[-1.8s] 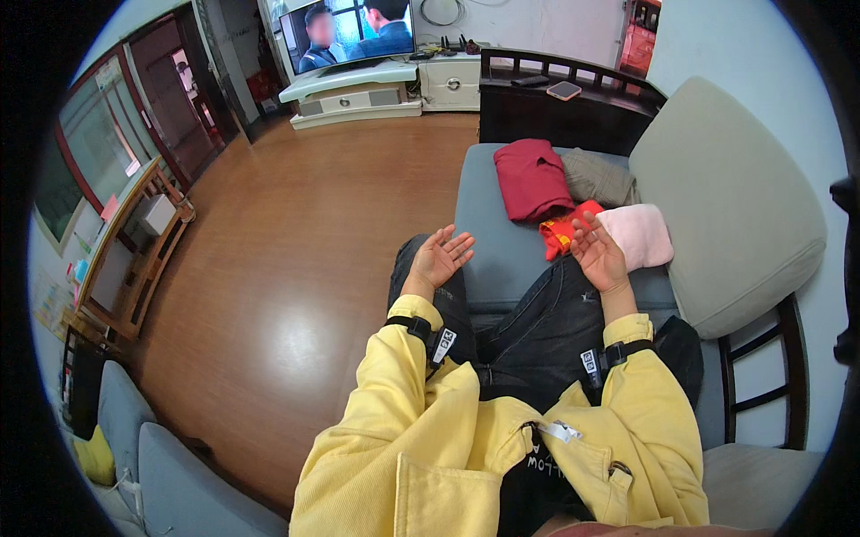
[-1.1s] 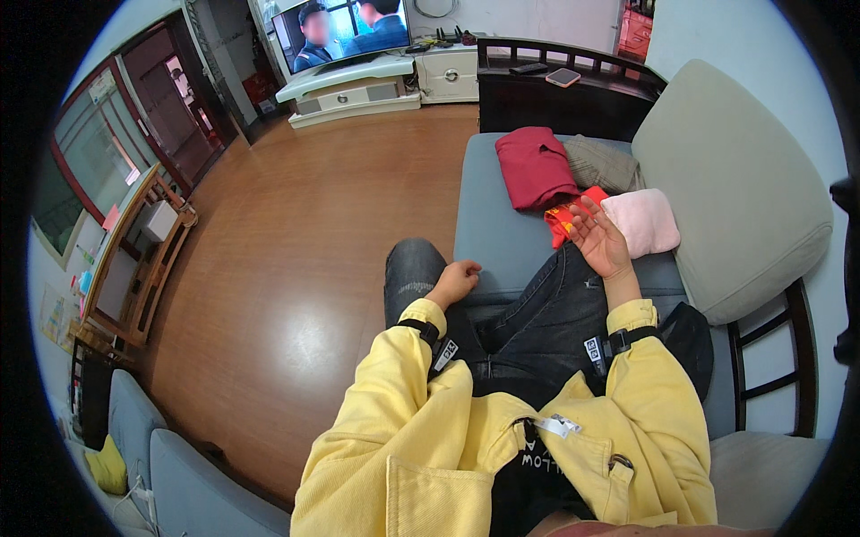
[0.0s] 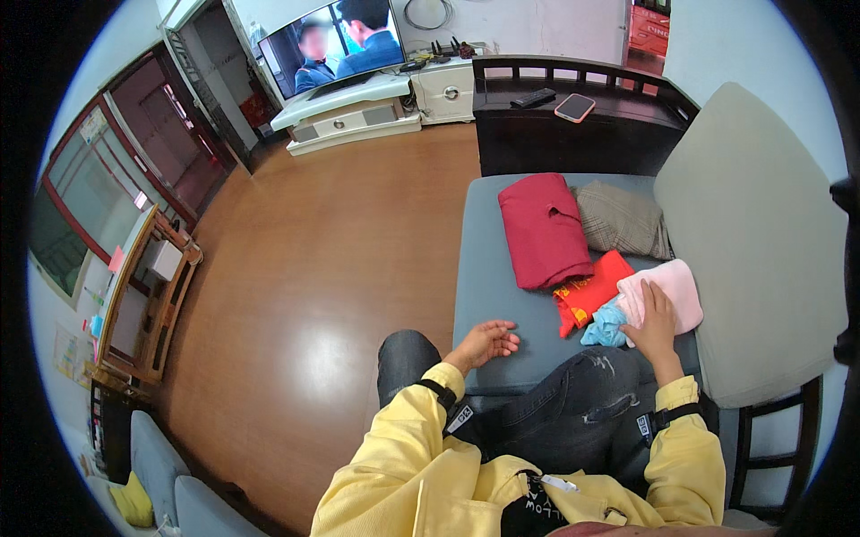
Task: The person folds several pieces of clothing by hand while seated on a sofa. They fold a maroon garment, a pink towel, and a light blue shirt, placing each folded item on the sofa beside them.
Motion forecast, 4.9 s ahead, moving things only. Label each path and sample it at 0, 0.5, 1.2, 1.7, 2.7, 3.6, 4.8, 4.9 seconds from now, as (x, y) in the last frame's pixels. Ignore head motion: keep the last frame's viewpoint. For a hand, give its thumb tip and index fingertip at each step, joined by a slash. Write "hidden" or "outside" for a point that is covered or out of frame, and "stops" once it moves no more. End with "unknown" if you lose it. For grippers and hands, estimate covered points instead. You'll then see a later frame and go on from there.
pink towel: (666, 294) (678, 295) (462, 310) (485, 344) (494, 300) (496, 303) (516, 303) (508, 308)
left hand: (503, 328)/(512, 325) (498, 329)/(510, 324) (521, 309)/(524, 289) (491, 328)/(501, 314) (473, 330)/(497, 330) (412, 315)/(428, 309) (482, 318)/(498, 317) (487, 314)/(500, 309)
right hand: (626, 330)/(646, 282) (685, 275)/(686, 261) (505, 312)/(508, 262) (500, 338)/(479, 302) (531, 290)/(495, 286) (573, 243)/(569, 238) (553, 250)/(523, 247) (531, 262)/(512, 263)

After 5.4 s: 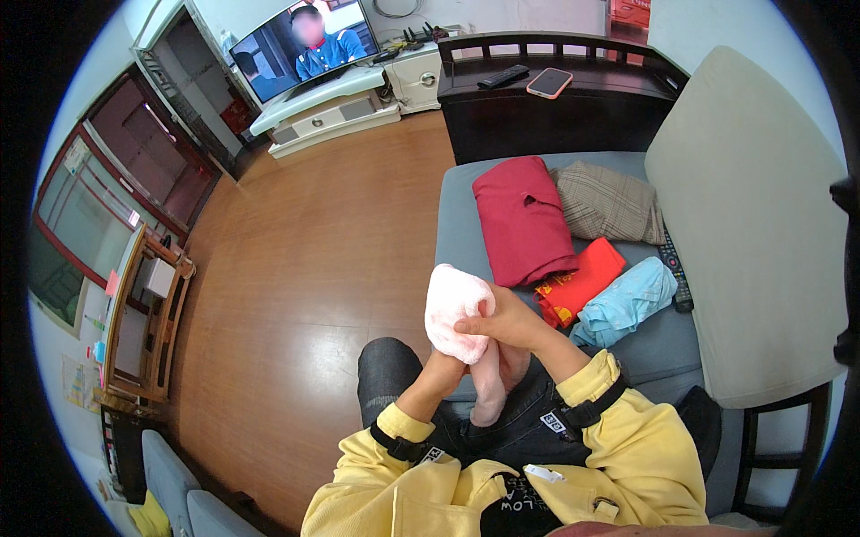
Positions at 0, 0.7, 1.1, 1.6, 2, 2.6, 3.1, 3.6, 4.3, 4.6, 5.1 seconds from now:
pink towel: (461, 322) (452, 295) (446, 316) (402, 314) (413, 317) (411, 307) (387, 305) (384, 306) (378, 304) (433, 314) (446, 300)
left hand: (478, 325)/(480, 308) (449, 316)/(442, 295) (449, 319)/(457, 301) (386, 313)/(416, 287) (388, 321)/(423, 292) (368, 313)/(409, 280) (351, 316)/(391, 280) (352, 315)/(376, 280) (337, 308)/(366, 273) (406, 309)/(439, 283) (399, 300)/(455, 273)
right hand: (457, 325)/(454, 288) (464, 316)/(455, 288) (448, 384)/(418, 347) (449, 322)/(450, 293) (468, 292)/(445, 293) (447, 324)/(439, 303) (439, 359)/(415, 356) (439, 377)/(451, 373) (449, 351)/(451, 332) (472, 290)/(444, 299) (514, 271)/(468, 267)

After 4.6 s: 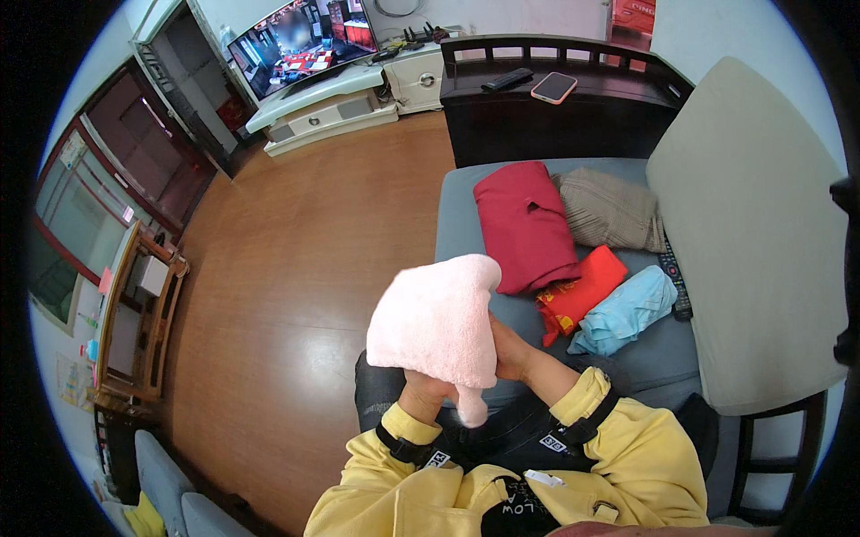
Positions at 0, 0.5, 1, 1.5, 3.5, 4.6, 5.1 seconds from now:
pink towel: (435, 322) (449, 308) (457, 298) (479, 301) (471, 297) (477, 295) (464, 302)
left hand: (409, 317)/(441, 290) (402, 309)/(460, 281) (396, 307)/(397, 286) (419, 326)/(429, 306) (439, 340)/(437, 314) (435, 344)/(436, 302) (392, 342)/(429, 311)
right hand: (475, 298)/(445, 306) (518, 280)/(471, 275) (532, 270)/(479, 264) (537, 269)/(482, 260) (505, 277)/(486, 270) (518, 269)/(493, 263) (496, 288)/(486, 272)

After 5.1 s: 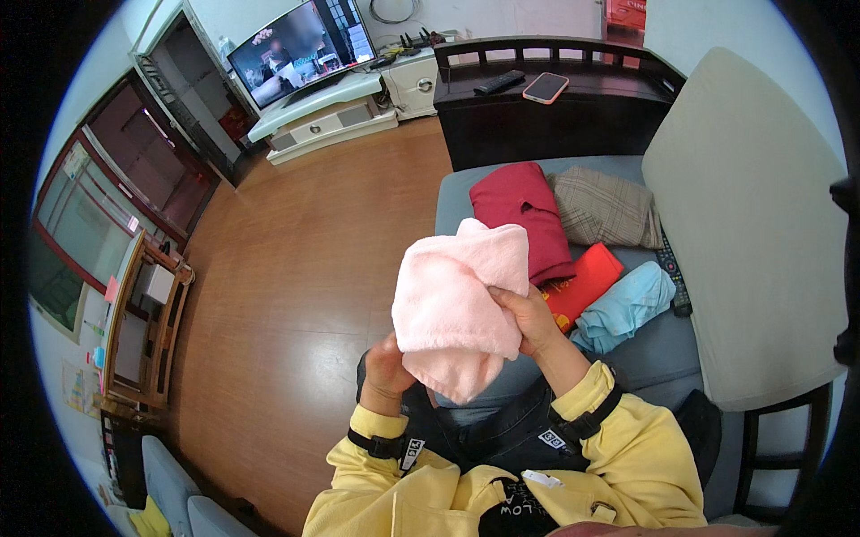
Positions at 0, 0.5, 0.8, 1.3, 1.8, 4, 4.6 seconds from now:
pink towel: (458, 302) (456, 314) (452, 316) (434, 309) (471, 215) (512, 223) (512, 223)
left hand: (388, 341)/(425, 312) (433, 352)/(445, 316) (437, 345)/(437, 311) (415, 319)/(417, 298) (454, 208)/(454, 198) (479, 354)/(473, 321) (477, 357)/(468, 328)
right hand: (490, 288)/(480, 272) (474, 310)/(468, 288) (473, 309)/(466, 285) (460, 325)/(458, 281) (539, 263)/(556, 230) (520, 265)/(516, 242) (637, 271)/(655, 242)

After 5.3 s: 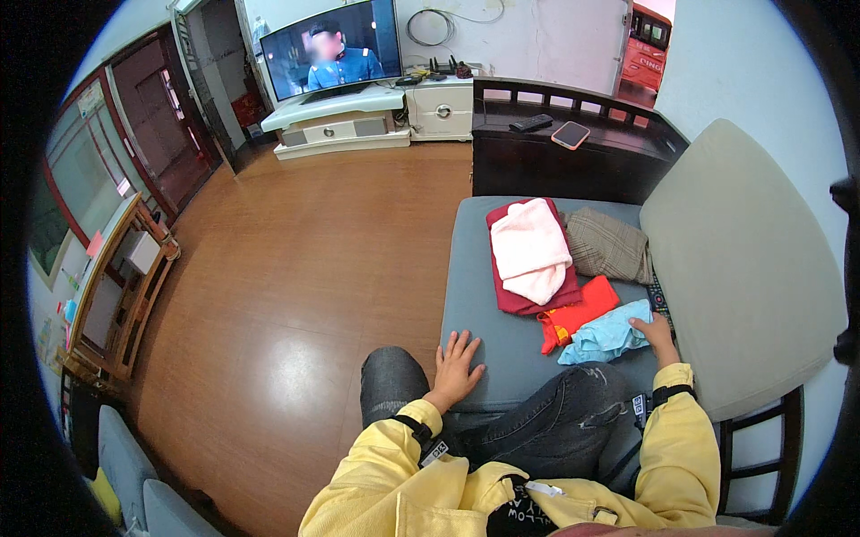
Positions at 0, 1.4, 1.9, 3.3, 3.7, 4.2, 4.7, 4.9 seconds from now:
light blue shirt: (609, 334) (469, 354) (449, 352) (332, 358) (436, 325) (471, 330) (455, 328) (463, 330)
left hand: (481, 368)/(477, 340) (473, 368)/(453, 336) (423, 341)/(431, 340) (175, 323)/(194, 277) (246, 313)/(258, 305) (447, 334)/(438, 302) (438, 322)/(421, 287) (450, 331)/(442, 296)
right hand: (631, 321)/(640, 315) (468, 317)/(473, 307) (458, 328)/(469, 297) (484, 308)/(448, 313) (514, 301)/(493, 295) (504, 299)/(470, 301) (496, 305)/(463, 305) (505, 294)/(475, 293)

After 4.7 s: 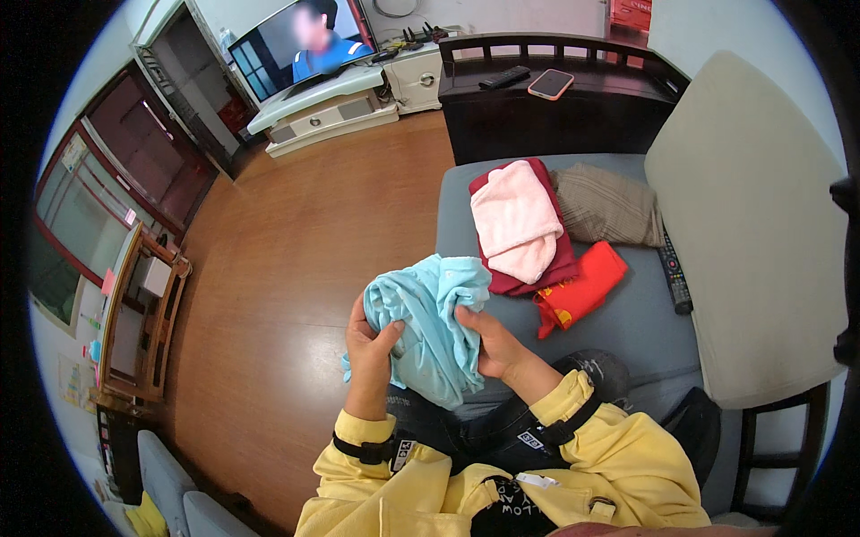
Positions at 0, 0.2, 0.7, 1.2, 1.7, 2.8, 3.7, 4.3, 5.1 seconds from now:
light blue shirt: (427, 324) (437, 325) (438, 331) (422, 316) (417, 385) (448, 332) (438, 316) (448, 320) (441, 315)
left hand: (403, 322)/(384, 284) (413, 333)/(404, 292) (408, 335)/(400, 323) (286, 333)/(304, 316) (294, 509)/(325, 506) (417, 316)/(429, 304) (303, 383)/(313, 373) (378, 338)/(379, 331) (466, 349)/(465, 347)
right hand: (464, 298)/(433, 298) (480, 280)/(447, 282) (467, 290)/(453, 284) (523, 260)/(502, 251) (520, 258)/(497, 254) (494, 276)/(471, 276) (529, 262)/(506, 251) (511, 271)/(489, 262) (484, 288)/(473, 281)

